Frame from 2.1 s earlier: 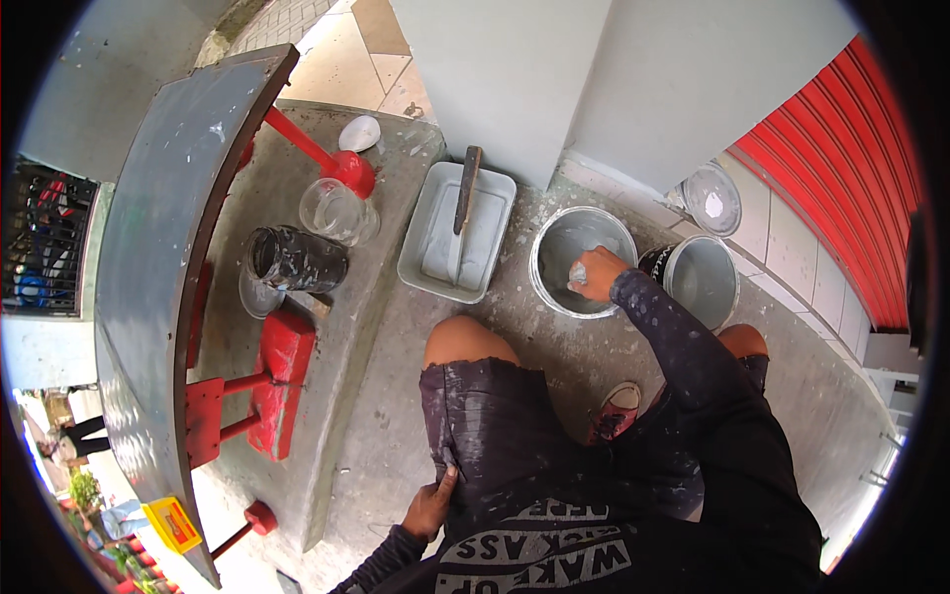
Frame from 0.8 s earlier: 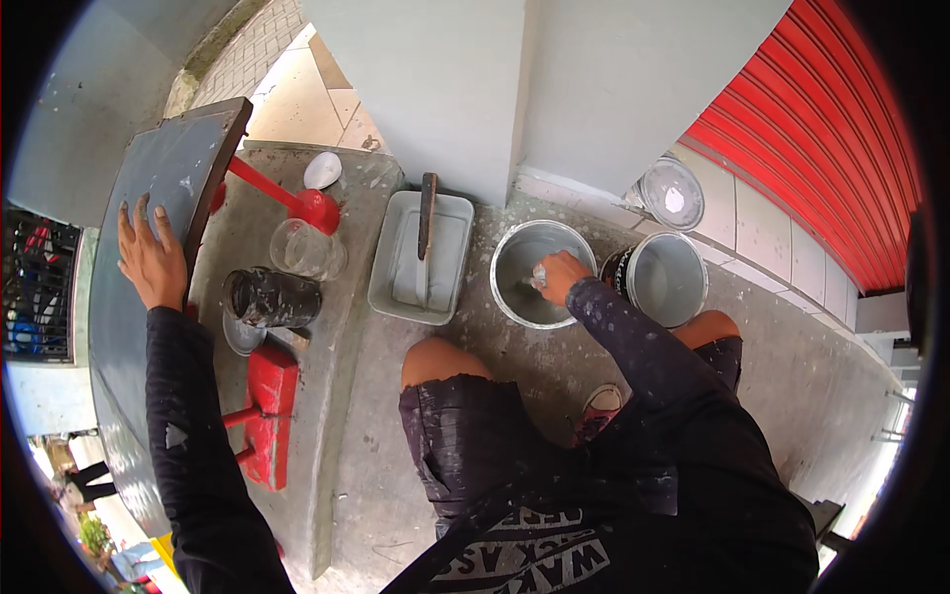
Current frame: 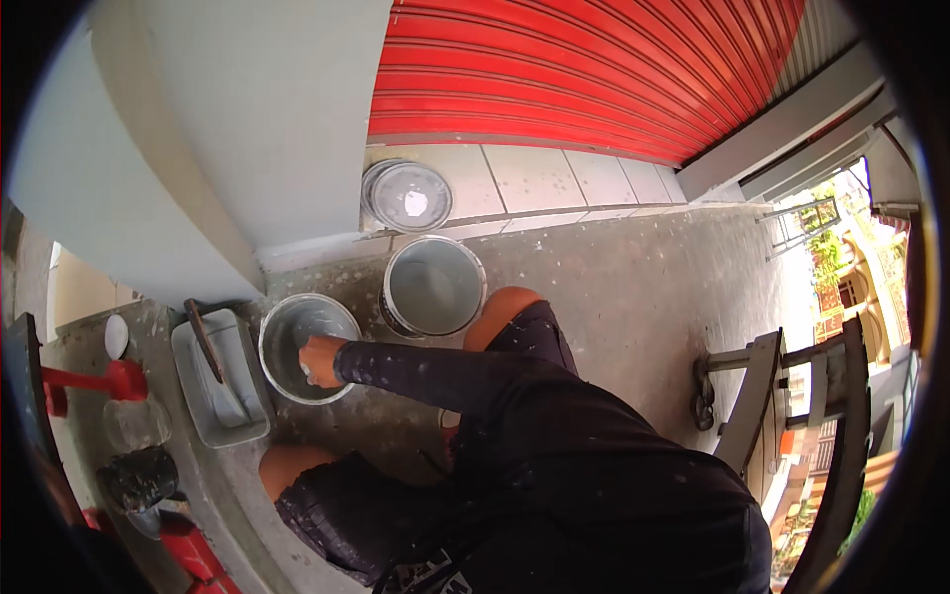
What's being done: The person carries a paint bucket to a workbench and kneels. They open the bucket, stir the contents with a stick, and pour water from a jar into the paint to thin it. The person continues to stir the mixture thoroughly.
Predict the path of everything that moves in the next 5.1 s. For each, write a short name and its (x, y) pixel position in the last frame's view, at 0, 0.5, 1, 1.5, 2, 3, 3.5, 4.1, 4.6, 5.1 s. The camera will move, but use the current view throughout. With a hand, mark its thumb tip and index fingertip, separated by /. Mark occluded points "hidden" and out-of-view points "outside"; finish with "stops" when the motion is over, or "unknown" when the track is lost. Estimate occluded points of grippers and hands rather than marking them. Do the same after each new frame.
paint-covered brush: (306, 367) (318, 363) (331, 359) (310, 329) (322, 364) (344, 344) (313, 343) (311, 327) (329, 360) (316, 335)
right hand: (318, 377)/(318, 371) (315, 336)/(319, 336) (337, 369)/(337, 357) (318, 335)/(317, 325) (323, 375)/(317, 365) (338, 350)/(340, 337) (328, 344)/(324, 328) (325, 330)/(319, 318) (331, 368)/(324, 358) (324, 341)/(318, 332)

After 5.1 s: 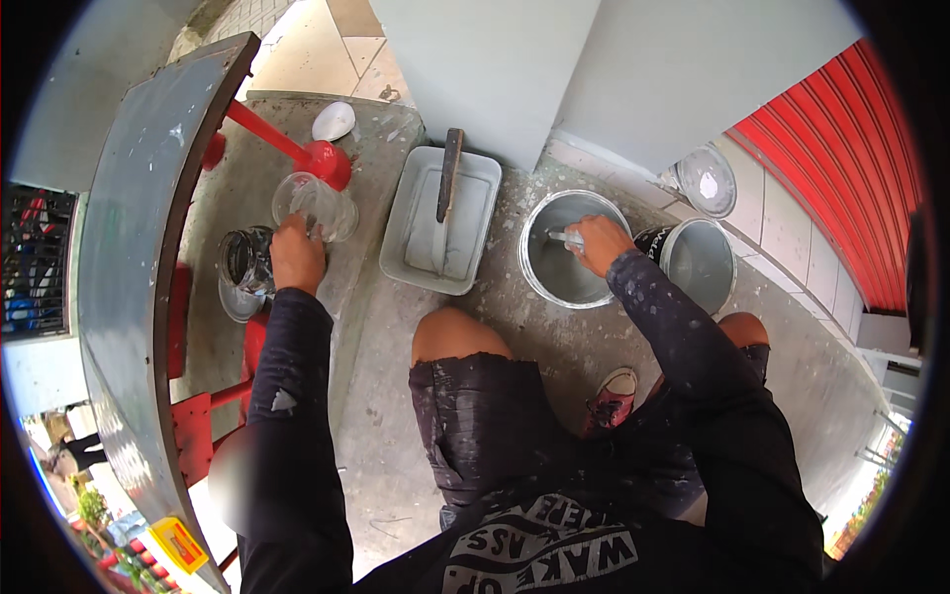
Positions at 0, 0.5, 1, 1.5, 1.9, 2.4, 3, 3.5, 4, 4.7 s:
paint-covered brush: (567, 238) (571, 267) (568, 245) (588, 229) (586, 236) (562, 238) (566, 262) (572, 226) (567, 268) (576, 253)
clear plastic jar: (315, 208) (345, 247) (464, 303) (513, 314) (528, 315) (515, 301) (359, 225) (319, 200) stops
left hand: (320, 229)/(306, 218) (336, 282)/(332, 269) (445, 340)/(449, 324) (507, 345)/(501, 324) (532, 329)/(527, 309) (501, 342)/(494, 324) (361, 253)/(349, 248) (319, 215)/(308, 213) (324, 220)/(311, 220) (321, 229)/(306, 220)
right hand: (572, 248)/(570, 236) (568, 276)/(569, 264) (573, 255)/(575, 244) (596, 239)/(595, 225) (595, 247)/(595, 233) (565, 248)/(565, 236) (560, 272)/(564, 262) (572, 233)/(572, 223) (562, 278)/(562, 266) (583, 259)/(587, 250)

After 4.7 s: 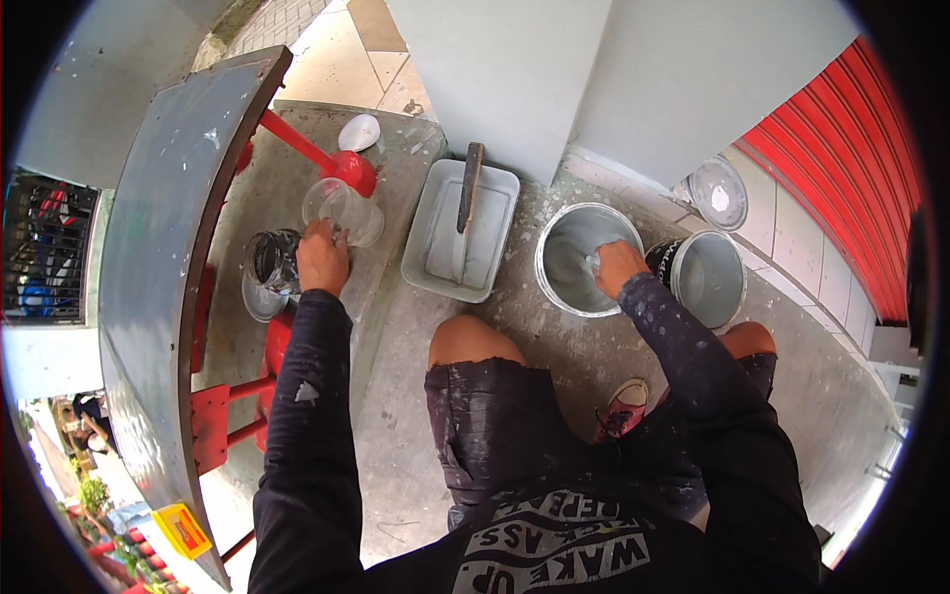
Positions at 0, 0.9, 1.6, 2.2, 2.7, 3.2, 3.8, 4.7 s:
paint-covered brush: (591, 264) (586, 243) (620, 236) (566, 257) (582, 275) (589, 242) (589, 274) (618, 242)
left hand: (346, 235)/(332, 226) (327, 245)/(309, 225) (196, 280)/(188, 259) (208, 311)/(200, 287) (208, 312)/(202, 292) stops
right hand: (598, 270)/(602, 262) (591, 255)/(592, 242) (633, 249)/(632, 232) (573, 264)/(567, 261) (587, 279)/(590, 277) (597, 254)/(599, 250) (600, 279)/(597, 266) (635, 248)/(631, 232)

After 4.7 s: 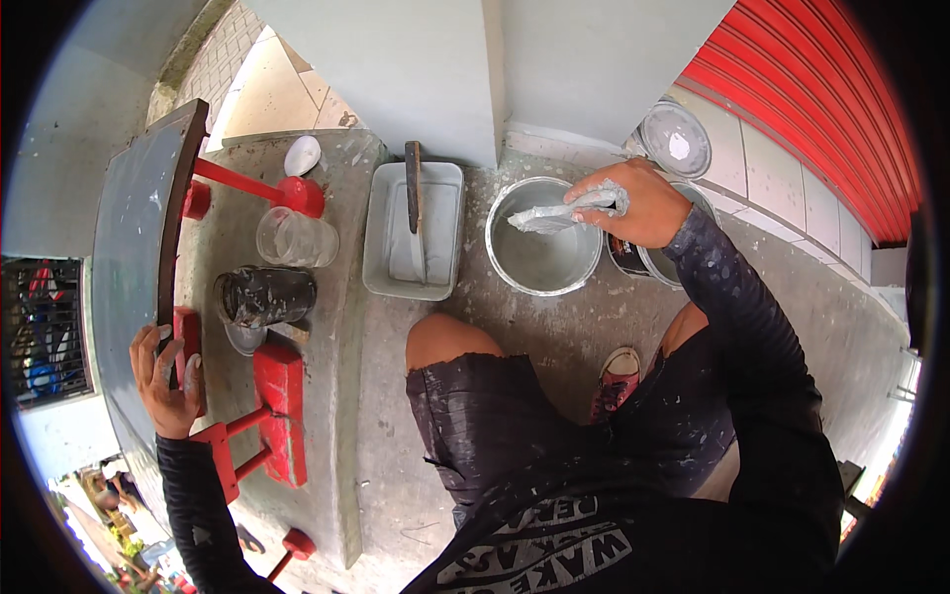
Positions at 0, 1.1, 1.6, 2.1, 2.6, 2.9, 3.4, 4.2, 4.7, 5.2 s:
paint-covered brush: (564, 214) (544, 248) (525, 228) (556, 266) (581, 213) (579, 209) (572, 208) (570, 223) (636, 210) (653, 227)
right hand: (583, 216)/(577, 200) (551, 255)/(554, 246) (536, 237)/(531, 232) (564, 270)/(561, 256) (603, 226)/(596, 204) (600, 219)/(594, 197) (591, 216)/(583, 196) (592, 207)/(593, 211) (699, 191)/(692, 195) (655, 236)/(656, 226)

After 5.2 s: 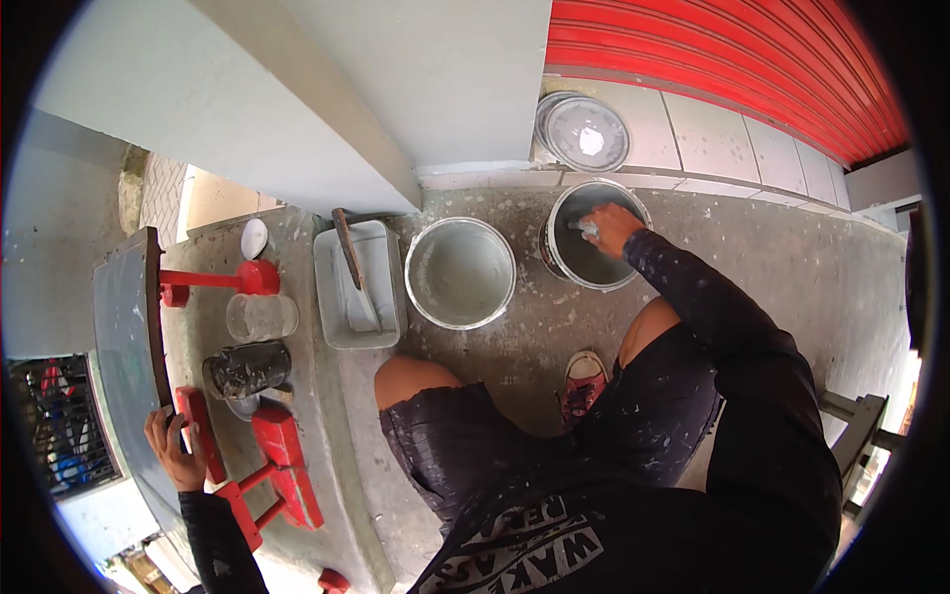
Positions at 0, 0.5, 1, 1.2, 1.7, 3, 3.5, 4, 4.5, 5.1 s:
paint-covered brush: (586, 227) (591, 243) (581, 219) (578, 230) (592, 222) (611, 223) (477, 298) stops
white-rimmed bucket of gray paint: (460, 273) (460, 273) (460, 273) (460, 273) (462, 270) (501, 274) (480, 265) (469, 275) stops
round white bucket lid: (586, 135) (586, 135) (586, 135) (586, 135) (586, 135) (586, 135) (586, 135) (578, 137) (602, 114) (600, 234)
left hand: (188, 428)/(178, 417) (185, 423)/(175, 412) (418, 329)/(408, 324) (437, 308)/(429, 307) (434, 304)/(420, 301) (462, 299)/(443, 292) (449, 301)/(434, 298) (435, 318)/(425, 310) (428, 334)/(416, 324) (436, 316)/(417, 301)
right hand: (586, 237)/(587, 226) (588, 256)/(588, 247) (579, 230)/(578, 216) (572, 243)/(571, 232) (594, 232)/(595, 220) (646, 202)/(639, 202) (492, 301)/(474, 286) (614, 151)/(615, 154) (640, 144)/(645, 136) (615, 292)/(604, 283)

